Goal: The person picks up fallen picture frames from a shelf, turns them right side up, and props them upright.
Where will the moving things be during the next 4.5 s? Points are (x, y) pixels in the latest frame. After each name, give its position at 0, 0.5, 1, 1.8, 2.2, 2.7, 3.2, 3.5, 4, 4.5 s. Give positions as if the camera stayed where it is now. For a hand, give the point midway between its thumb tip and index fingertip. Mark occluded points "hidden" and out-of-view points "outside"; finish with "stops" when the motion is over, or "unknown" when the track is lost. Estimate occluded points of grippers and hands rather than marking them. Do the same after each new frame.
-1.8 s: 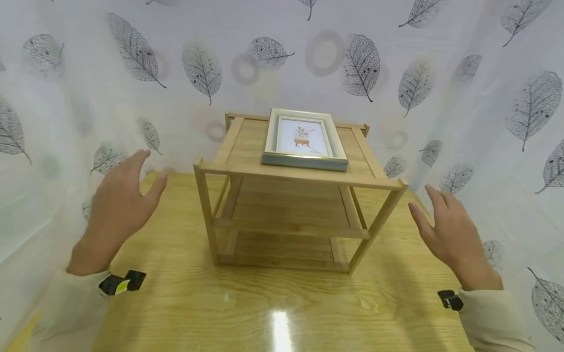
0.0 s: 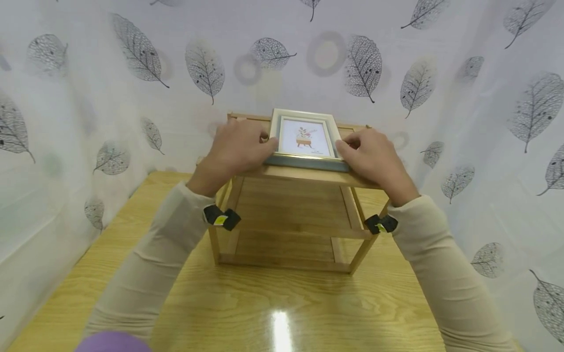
cream and blue picture frame: (305, 139) (305, 138) (306, 131) (309, 112) (311, 105) (314, 100) stops
left hand: (265, 146) (264, 146) (265, 145) (274, 134) (276, 131) (276, 128) (275, 125) (275, 112) (274, 116) (278, 122)
right hand: (339, 146) (339, 147) (340, 141) (342, 130) (347, 127) (351, 128) (352, 128) (352, 128) (351, 128) (338, 129)

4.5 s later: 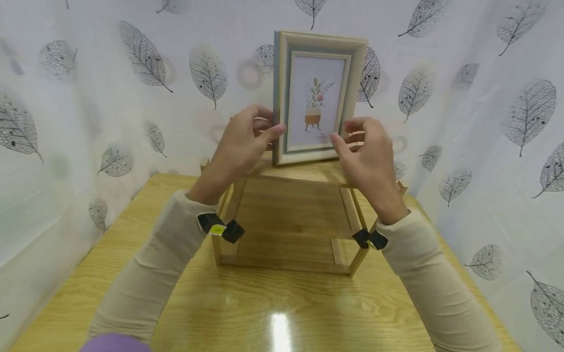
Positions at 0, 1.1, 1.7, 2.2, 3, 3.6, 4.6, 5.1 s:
cream and blue picture frame: (316, 100) (316, 100) (315, 102) (318, 101) (311, 103) (310, 104) (304, 104) (304, 104)
left hand: (280, 124) (294, 129) (299, 118) (301, 115) (308, 132) (304, 134) (280, 135) (275, 134)
right hand: (338, 131) (307, 136) (305, 134) (302, 136) (307, 136) (307, 136) (313, 147) (313, 148)

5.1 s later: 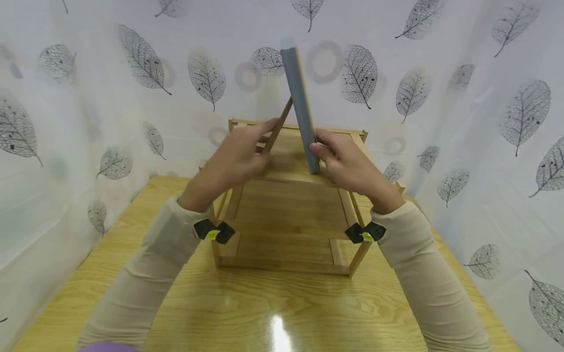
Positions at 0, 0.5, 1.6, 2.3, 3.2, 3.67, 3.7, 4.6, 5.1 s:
left hand: (273, 136) (276, 135) (300, 143) (313, 150) (304, 146) (297, 147) (296, 147) (282, 144) (271, 140)
right hand: (311, 149) (309, 146) (341, 130) (347, 132) (346, 131) stops

